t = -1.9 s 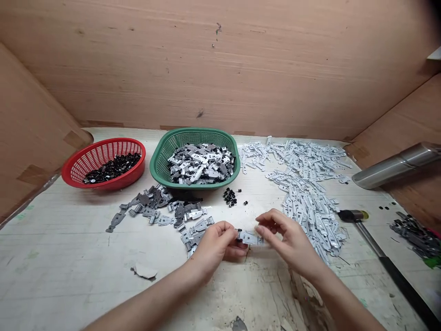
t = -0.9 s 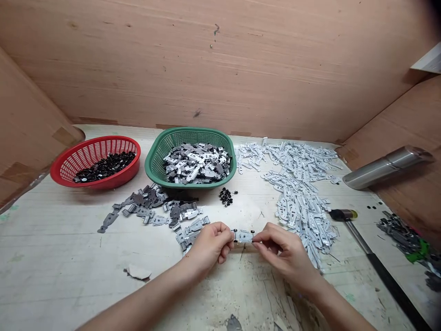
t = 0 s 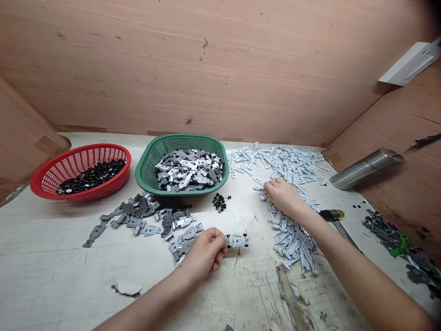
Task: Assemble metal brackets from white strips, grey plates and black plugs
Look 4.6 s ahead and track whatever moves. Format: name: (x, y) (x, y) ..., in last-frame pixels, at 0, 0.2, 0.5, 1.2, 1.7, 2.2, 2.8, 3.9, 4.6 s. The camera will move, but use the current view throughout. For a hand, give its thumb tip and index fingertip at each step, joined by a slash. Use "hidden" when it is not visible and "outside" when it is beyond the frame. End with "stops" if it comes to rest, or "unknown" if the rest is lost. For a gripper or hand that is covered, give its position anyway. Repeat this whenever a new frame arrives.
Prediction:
grey metal plate: (236, 241) (237, 240) (238, 241) (238, 241) (239, 244) (238, 247) (239, 244) (236, 250) (238, 250)
white metal strip: hidden (253, 206) (252, 224) (251, 228) (259, 219) (241, 245) (241, 241) (240, 249) (244, 252)
small black plug: (245, 240) (246, 239) (247, 241) (247, 241) (249, 243) (249, 246) (250, 241) (250, 258) (253, 256)
left hand: (228, 238)/(223, 245) (229, 238)/(224, 245) (229, 239)/(224, 245) (229, 240)/(224, 246) (230, 240)/(225, 246) (230, 243)/(225, 248) (231, 240)/(226, 246) (248, 250)/(243, 253) (248, 249)/(242, 253)
right hand: (270, 190)/(267, 193) (262, 210)/(256, 210) (262, 238)/(251, 231) (262, 234)/(258, 230) (268, 225)/(265, 223) (252, 245)/(251, 244) (251, 243)/(255, 240) (247, 245)/(249, 256) (259, 259)/(251, 264)

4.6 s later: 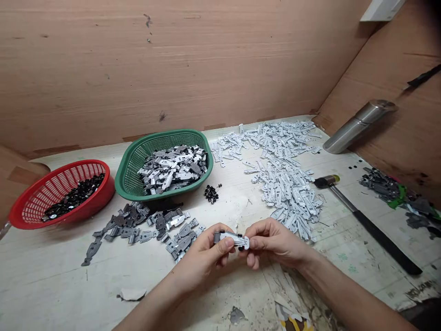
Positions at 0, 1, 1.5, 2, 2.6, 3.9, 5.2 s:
left hand: (237, 238)/(234, 242) (241, 240)/(235, 252) (237, 235)/(232, 247) (236, 234)/(231, 243) (238, 238)/(234, 246) (236, 242)/(240, 239) (221, 229)/(222, 215)
right hand: (250, 245)/(244, 250) (244, 240)/(244, 246) (248, 240)/(242, 242) (245, 239)/(240, 243) (240, 253)/(242, 252) (249, 239)/(247, 245) (239, 197)/(235, 200)

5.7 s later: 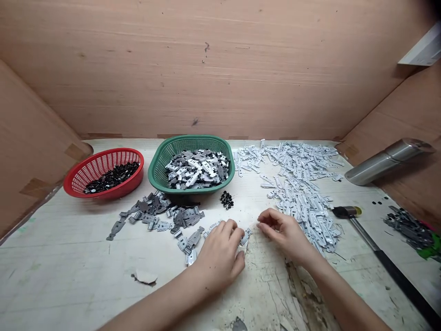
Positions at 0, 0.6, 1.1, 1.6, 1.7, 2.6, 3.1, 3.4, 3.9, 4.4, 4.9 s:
small black plug: (258, 222) (245, 230) (240, 234) (242, 238) (241, 239) stops
small black plug: hidden hidden hidden hidden hidden (246, 204) (247, 204) (262, 226) (259, 240) (258, 243) (258, 244)
left hand: (236, 250)/(242, 243) (243, 236)/(240, 236) (245, 234)/(238, 242) (244, 239)/(239, 244) (245, 242)/(239, 245) stops
right hand: (260, 223)/(260, 226) (255, 237)/(250, 238) (252, 238)/(246, 240) (251, 216)/(245, 214) (243, 206)/(237, 206) (255, 208)/(252, 208) (249, 206)/(246, 208) (265, 228)/(264, 228) (266, 249)/(264, 253) (279, 193)/(273, 195) (265, 217)/(257, 216)

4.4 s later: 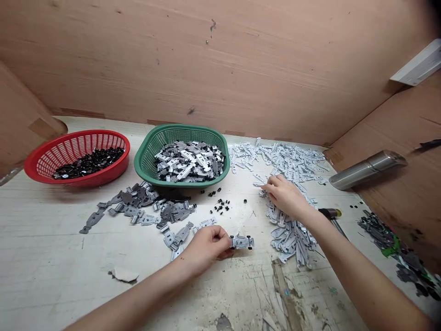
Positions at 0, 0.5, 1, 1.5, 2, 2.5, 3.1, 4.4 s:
grey metal plate: (240, 242) (240, 242) (240, 242) (239, 243) (240, 241) (240, 239) (242, 239) (231, 243)
white metal strip: hidden (245, 214) (253, 217) (249, 239) (242, 238) (243, 237) (244, 237) (235, 242)
left hand: (234, 241)/(229, 243) (234, 242)/(228, 243) (235, 242)/(229, 244) (235, 241)/(230, 244) (235, 239)/(229, 244) (237, 238)/(230, 243) (237, 237)/(230, 242) (246, 244)/(240, 243)
right hand: (271, 192)/(265, 194) (256, 215)/(247, 214) (264, 218)/(262, 222) (262, 235)/(260, 232) (253, 235)/(255, 234) (252, 233)/(254, 234) (256, 236)/(258, 230) (247, 245)/(249, 253)

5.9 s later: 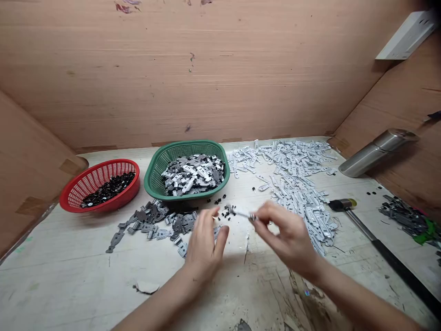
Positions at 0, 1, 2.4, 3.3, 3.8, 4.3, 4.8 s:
grey metal plate: hidden (238, 248) (244, 235) (251, 248) stops
small black plug: hidden hidden hidden hidden (248, 226) (257, 242) (259, 244)
left hand: (223, 226)/(221, 209) (238, 253)/(234, 240) (240, 238)/(238, 245) (242, 249)/(237, 253) (242, 247)/(239, 252) (244, 244)/(240, 251) (243, 243)/(239, 250)
right hand: (251, 219)/(247, 224) (234, 222)/(232, 220) (249, 241)/(242, 244) (200, 216)/(204, 217) (252, 226)/(251, 226) (266, 247)/(264, 250) (270, 218)/(264, 220)

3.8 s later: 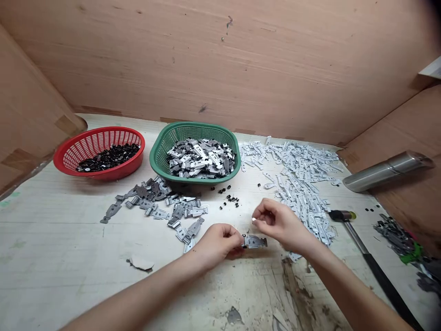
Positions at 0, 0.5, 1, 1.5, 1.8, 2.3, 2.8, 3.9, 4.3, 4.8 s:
grey metal plate: (254, 242) (253, 240) (253, 240) (255, 241) (255, 241) (254, 240) (242, 239) hidden hidden hidden
white metal strip: hidden (264, 215) (265, 212) (260, 238) (258, 239) (256, 238) (247, 239) hidden hidden hidden
grey metal plate: hidden hidden hidden hidden hidden hidden hidden hidden (236, 228) (244, 242)
small black plug: (254, 221) (261, 238) (263, 240) (264, 239) (264, 241) (264, 239) (256, 242) hidden hidden hidden
left hand: (246, 240)/(241, 245) (248, 238)/(242, 243) (246, 236)/(241, 242) (248, 236)/(241, 242) (249, 236)/(241, 243) (249, 235)/(242, 242) (256, 240)/(246, 243) (192, 217)/(198, 218) (233, 213)/(233, 213) (236, 235)/(237, 239)
right hand: (257, 221)/(256, 221) (269, 244)/(267, 247) (276, 216)/(268, 218) (271, 236)/(265, 235) (267, 237)/(268, 235) (266, 235)/(266, 246) (258, 238)/(261, 251) (225, 211)/(224, 219) (258, 222)/(255, 221) (266, 221)/(263, 220)

